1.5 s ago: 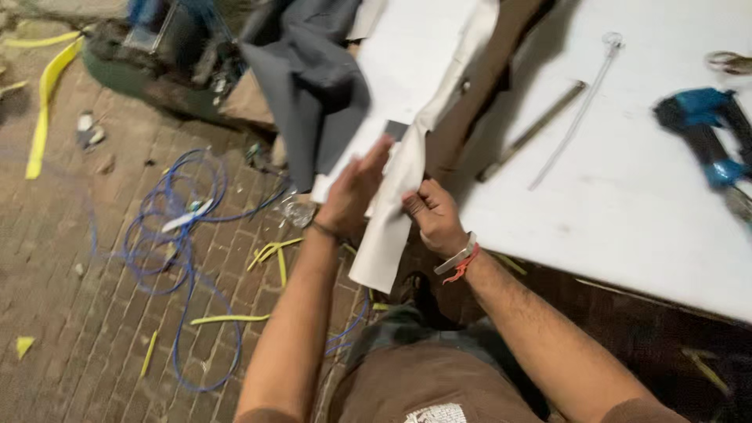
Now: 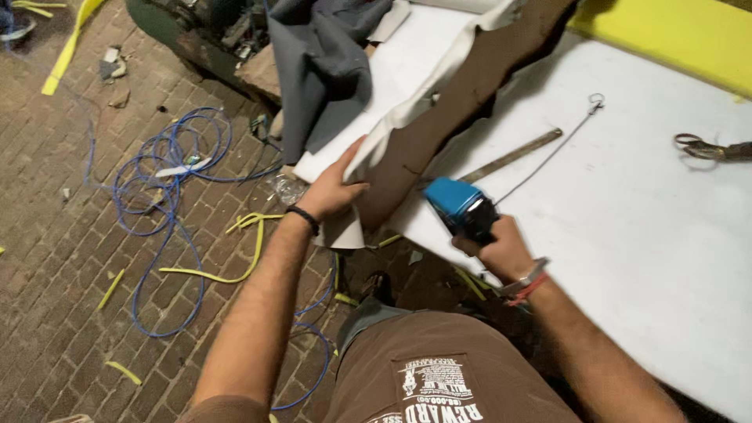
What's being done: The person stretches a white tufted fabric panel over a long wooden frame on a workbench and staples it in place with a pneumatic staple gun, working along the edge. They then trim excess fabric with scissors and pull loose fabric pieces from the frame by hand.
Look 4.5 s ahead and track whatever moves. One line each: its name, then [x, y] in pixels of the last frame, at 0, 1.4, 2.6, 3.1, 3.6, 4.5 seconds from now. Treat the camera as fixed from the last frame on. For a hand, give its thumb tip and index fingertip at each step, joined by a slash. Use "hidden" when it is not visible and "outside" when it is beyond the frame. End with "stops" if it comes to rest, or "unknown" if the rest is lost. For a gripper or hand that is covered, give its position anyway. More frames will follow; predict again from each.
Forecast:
long white tufted upholstered panel: [470, 76] [522, 107] [556, 107] [522, 41] outside [426, 165]
blue pneumatic staple gun: [468, 214] [630, 228] [645, 232] stops
left hand: [368, 188]/[365, 135] [419, 264]/[423, 199] [441, 294]/[455, 238] [285, 220]/[260, 180] [352, 116]/[248, 28] [371, 229]/[398, 190]
right hand: [454, 242]/[463, 240] [562, 226]/[584, 206] [565, 160]/[560, 140] [487, 67]/[473, 53] outside [562, 193]/[585, 193]

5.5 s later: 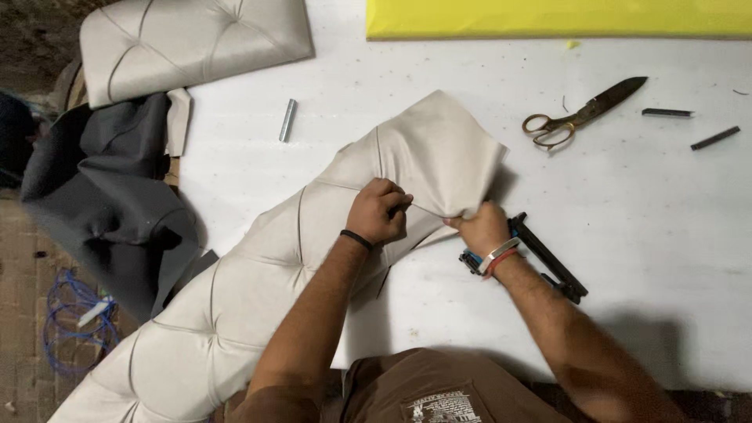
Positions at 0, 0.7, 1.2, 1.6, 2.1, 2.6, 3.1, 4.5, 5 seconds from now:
long white tufted upholstered panel: [294, 258] [296, 261] [294, 265] [281, 267] [297, 234] [320, 201] [315, 204] [317, 232] [316, 229]
blue pneumatic staple gun: [526, 253] [526, 253] [526, 253] [526, 253] [526, 253] [526, 253] [526, 253] [526, 270] [472, 156]
left hand: [398, 207]/[409, 199] [390, 237]/[393, 194] [298, 332]/[312, 274] [296, 324]/[275, 286] [262, 280]/[254, 217] [396, 101]/[416, 62] [382, 110]/[417, 86] [413, 105]/[426, 68] [409, 104]/[419, 71]
right hand: [445, 221]/[458, 216] [453, 217]/[472, 216] [452, 211]/[472, 207] [456, 196]/[461, 186] [430, 115]/[443, 103] [411, 103]/[419, 88] [422, 89]/[402, 108] [504, 296]/[533, 259] [460, 182]/[466, 181]

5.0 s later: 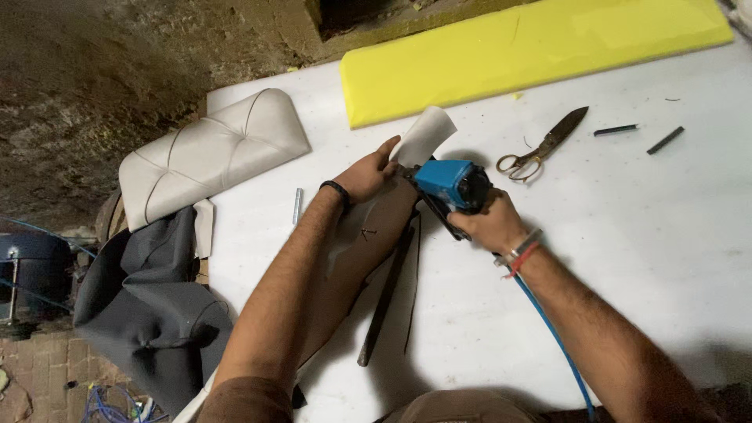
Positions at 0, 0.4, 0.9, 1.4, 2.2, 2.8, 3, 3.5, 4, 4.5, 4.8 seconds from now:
long white tufted upholstered panel: [337, 288] [333, 285] [340, 286] [323, 285] [367, 208] [351, 298] [356, 296] [360, 295] [363, 300] stops
blue pneumatic staple gun: [456, 194] [443, 188] [470, 211] [529, 246] [527, 276] stops
left hand: [395, 164]/[398, 137] [394, 165]/[396, 137] [380, 211]/[371, 166] [296, 331]/[285, 295] outside/[286, 412] outside [318, 391]/[333, 389] [335, 400]/[337, 400] outside outside outside
right hand: [454, 218]/[458, 216] [440, 210]/[447, 209] [467, 234]/[477, 215] [484, 267]/[490, 246] [402, 346]/[402, 333] outside/[343, 418] outside/[342, 414] outside outside outside outside

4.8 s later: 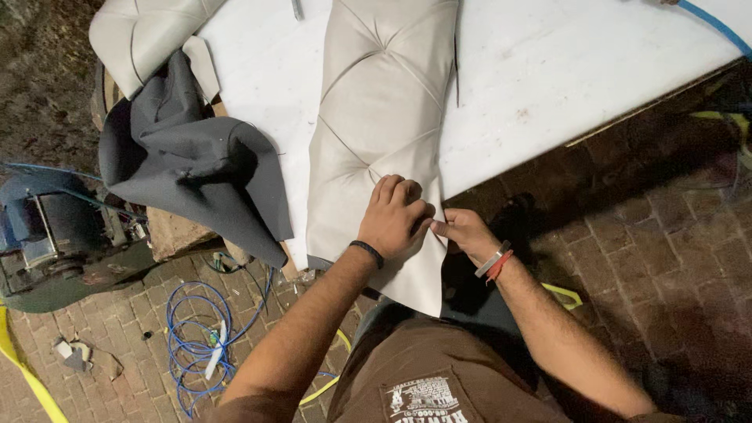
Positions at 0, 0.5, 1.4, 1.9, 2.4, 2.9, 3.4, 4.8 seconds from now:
long white tufted upholstered panel: [388, 65] [382, 67] [258, 41] [229, 26] [257, 12] [235, 0] outside outside
blue pneumatic staple gun: outside outside outside outside outside [360, 131] [297, 168] [506, 9]
left hand: [429, 222]/[428, 213] [388, 208]/[371, 176] [216, 154]/[229, 125] [237, 189]/[208, 164] [272, 197]/[231, 163] [271, 190]/[216, 152] [272, 191]/[214, 143] [284, 73]/[225, 35]
right hand: [429, 229]/[430, 230] [421, 226]/[419, 231] [261, 195]/[259, 201] [260, 202]/[270, 207] outside [389, 158]/[389, 146] [332, 195]/[336, 187] [519, 48]/outside

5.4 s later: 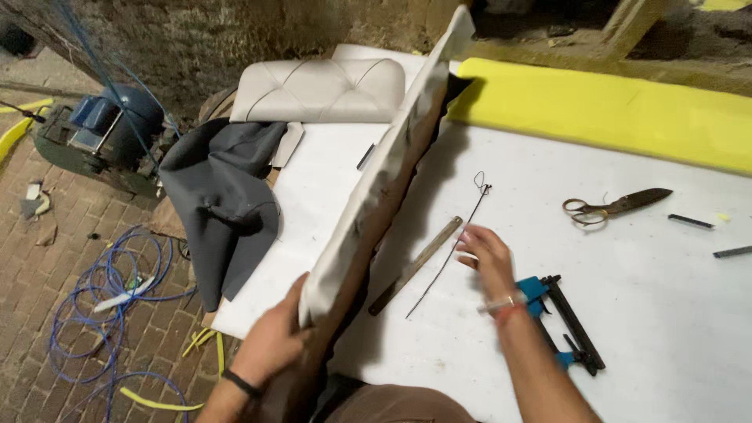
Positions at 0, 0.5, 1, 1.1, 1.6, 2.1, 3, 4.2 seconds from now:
long white tufted upholstered panel: [376, 206] [407, 197] [390, 204] [383, 210] [370, 224] [371, 225] [365, 228] [349, 240]
blue pneumatic staple gun: [555, 317] [555, 317] [555, 317] [555, 317] [549, 322] [474, 227] [414, 190] [390, 227]
left hand: [318, 324]/[306, 265] [401, 179]/[400, 156] [390, 202]/[382, 163] [386, 203]/[379, 162] [371, 205]/[374, 153] [367, 209]/[373, 155] [369, 215]/[369, 156] [332, 253]/[339, 192]
right hand: [470, 235]/[464, 228] [439, 166]/[425, 167] [418, 194]/[413, 200] [427, 220]/[425, 226] [508, 332]/[570, 307] [465, 246]/[480, 230] [406, 214]/[417, 200] [392, 251]/[410, 250]

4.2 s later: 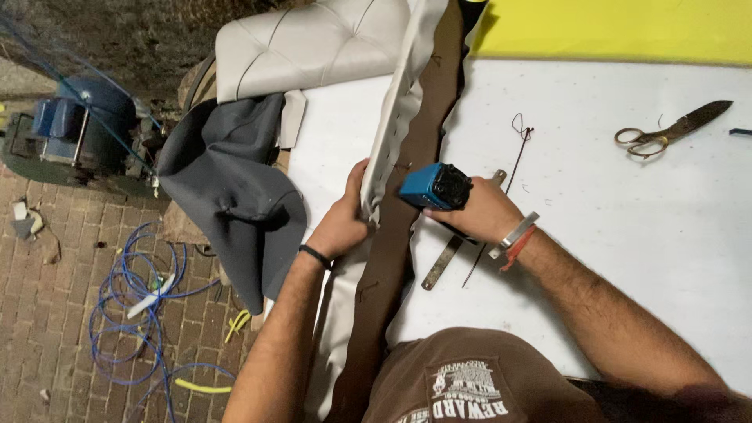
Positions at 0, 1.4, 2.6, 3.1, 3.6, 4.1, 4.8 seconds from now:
long white tufted upholstered panel: [385, 211] [399, 188] [396, 172] [400, 173] [396, 177] [393, 183] [374, 228]
blue pneumatic staple gun: [437, 192] [552, 194] [484, 51] [475, 77] [461, 121] [466, 140] [709, 301]
left hand: [369, 229]/[364, 160] [413, 121]/[413, 62] [412, 127]/[410, 63] [410, 155]/[403, 81] [398, 176]/[399, 99] [387, 175]/[386, 104] [605, 293]/[619, 232]
right hand: [434, 215]/[451, 209] [482, 169]/[496, 161] [468, 93]/[485, 74] [458, 122]/[473, 111] [449, 159]/[462, 149] [452, 170]/[465, 167] [678, 274]/[653, 264]

